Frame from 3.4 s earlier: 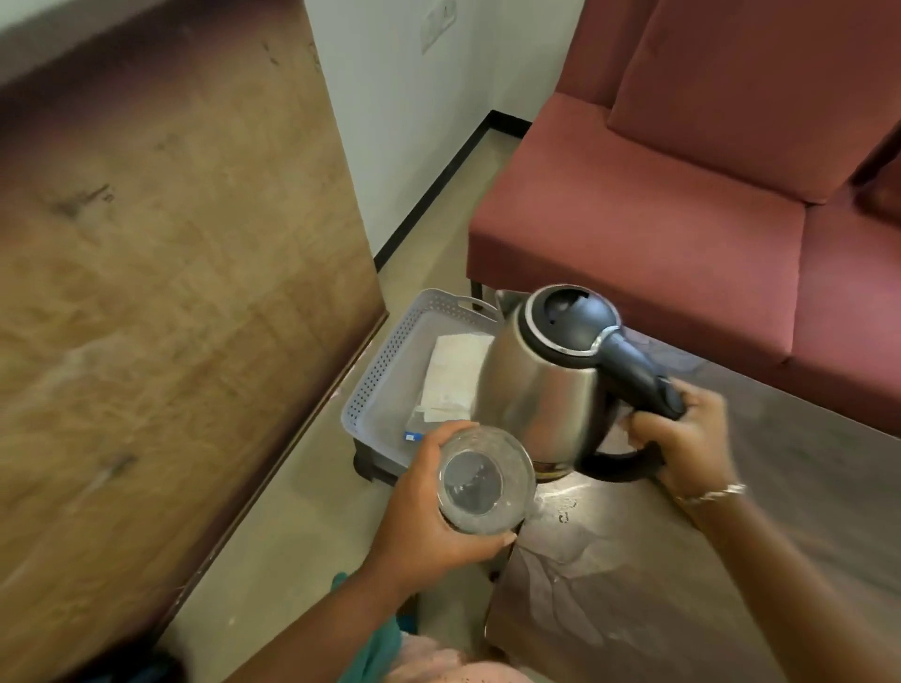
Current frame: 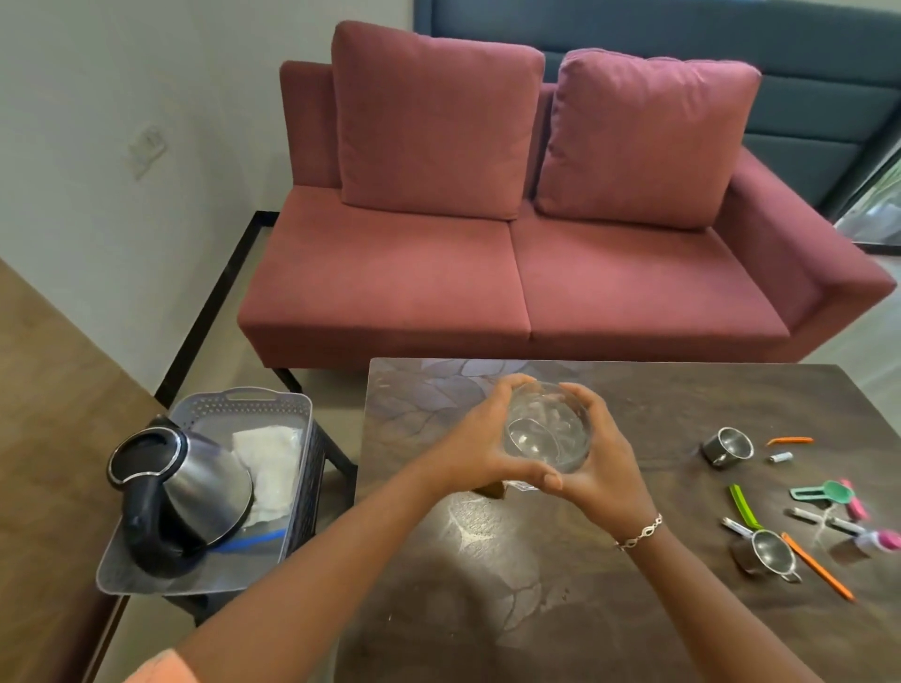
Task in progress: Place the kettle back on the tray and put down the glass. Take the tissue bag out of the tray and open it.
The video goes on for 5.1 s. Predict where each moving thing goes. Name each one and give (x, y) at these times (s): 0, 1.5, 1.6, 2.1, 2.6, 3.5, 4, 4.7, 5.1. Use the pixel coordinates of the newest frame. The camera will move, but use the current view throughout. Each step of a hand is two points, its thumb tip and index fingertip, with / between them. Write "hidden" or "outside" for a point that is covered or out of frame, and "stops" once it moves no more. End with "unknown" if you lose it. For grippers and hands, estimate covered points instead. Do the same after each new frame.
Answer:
clear drinking glass: (545, 428) (570, 416) (566, 417) (561, 419) stops
clear tissue bag with blue zipper: (268, 482) (268, 482) (268, 482) (268, 482) (268, 482) (268, 482) (268, 482) (272, 469) (259, 457)
left hand: (566, 481)/(542, 388) (565, 449)/(546, 405) (565, 448)/(546, 405) (563, 450)/(547, 407) (545, 439)/(522, 391) (376, 481)/(360, 426) (137, 489)/(93, 484) (170, 542)/(160, 516) (140, 551)/(135, 521)
right hand: (527, 464)/(570, 389) (562, 431)/(579, 392) (558, 431)/(575, 394) (555, 432)/(571, 396) (561, 449)/(573, 404) (423, 437)/(440, 394) (276, 464)/(273, 444) (276, 542)/(287, 533) (308, 501)/(298, 491)

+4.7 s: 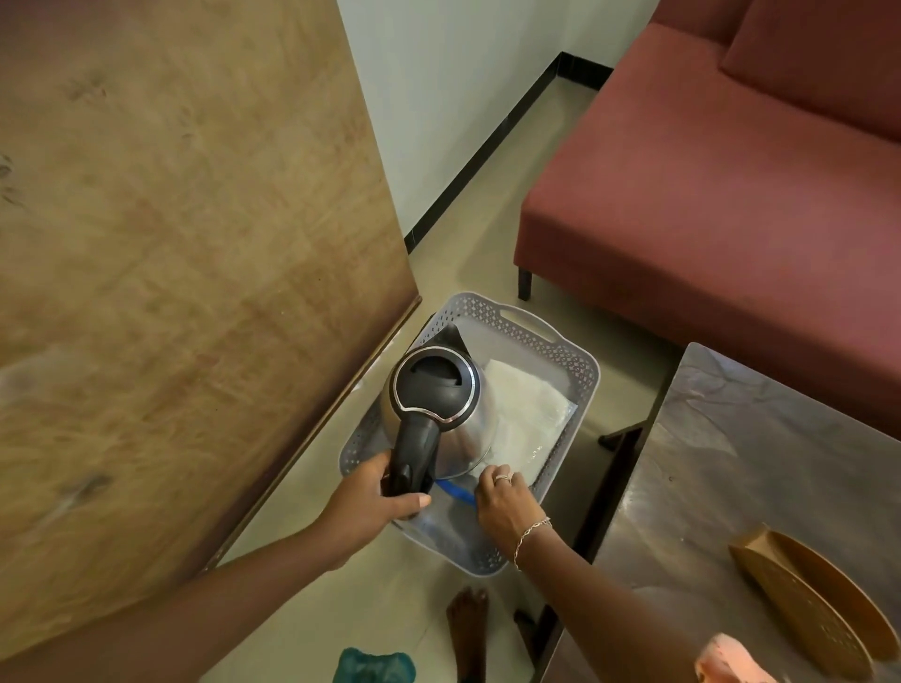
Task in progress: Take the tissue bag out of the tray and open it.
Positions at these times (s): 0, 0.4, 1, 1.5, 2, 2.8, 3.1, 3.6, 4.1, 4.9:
steel electric kettle with black handle: (438, 413) (427, 407) (429, 427) (421, 424) stops
clear tissue bag with blue zipper: (518, 425) (517, 413) (573, 417) (760, 497) outside outside outside outside outside outside
left hand: (423, 499)/(420, 460) (394, 494)/(397, 453) (387, 522)/(390, 471) (800, 642)/(769, 504) unknown
right hand: (500, 520)/(512, 516) (560, 511)/(558, 498) (674, 414)/(633, 415) outside unknown

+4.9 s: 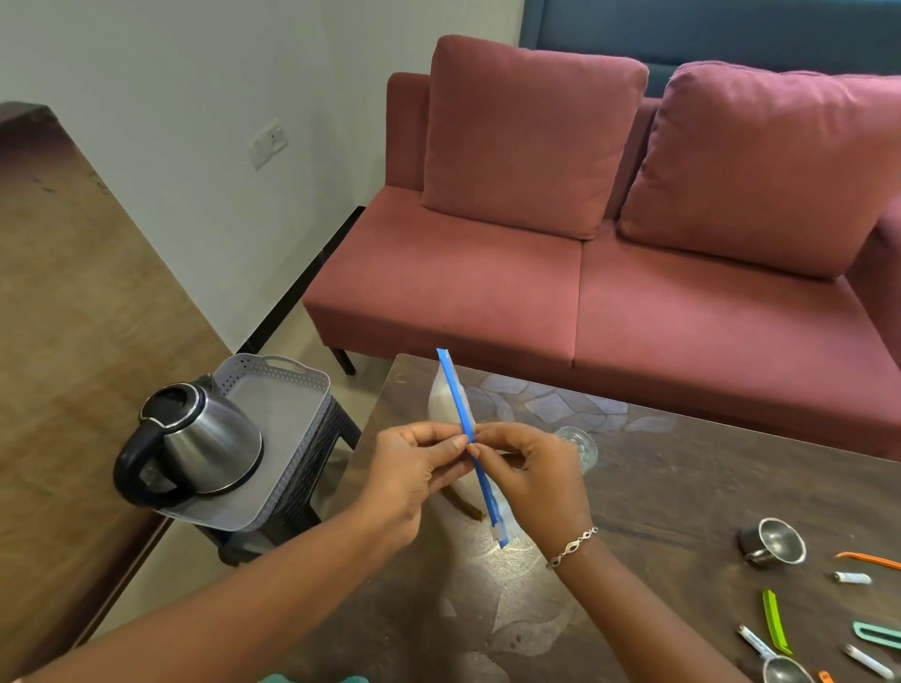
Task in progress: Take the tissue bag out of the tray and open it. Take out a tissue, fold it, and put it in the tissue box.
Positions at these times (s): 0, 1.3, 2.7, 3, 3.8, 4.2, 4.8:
clear tissue bag with blue zipper: (462, 434) (473, 465) (391, 472) (429, 466) (424, 472) (414, 460) (367, 578)
single white tissue: hidden hidden hidden (441, 431) (597, 426) (471, 469) (385, 553)
left hand: (462, 439)/(474, 431) (417, 462)/(415, 469) (403, 517)/(391, 526) (399, 492)/(394, 500) (403, 472)/(401, 482) (414, 472)/(411, 477) (332, 575)/(332, 540)
right hand: (470, 443)/(466, 437) (536, 437)/(532, 449) (423, 467)/(428, 472) (432, 452)/(439, 458) (601, 352)/(587, 352) (438, 507)/(469, 487) (396, 574)/(399, 579)

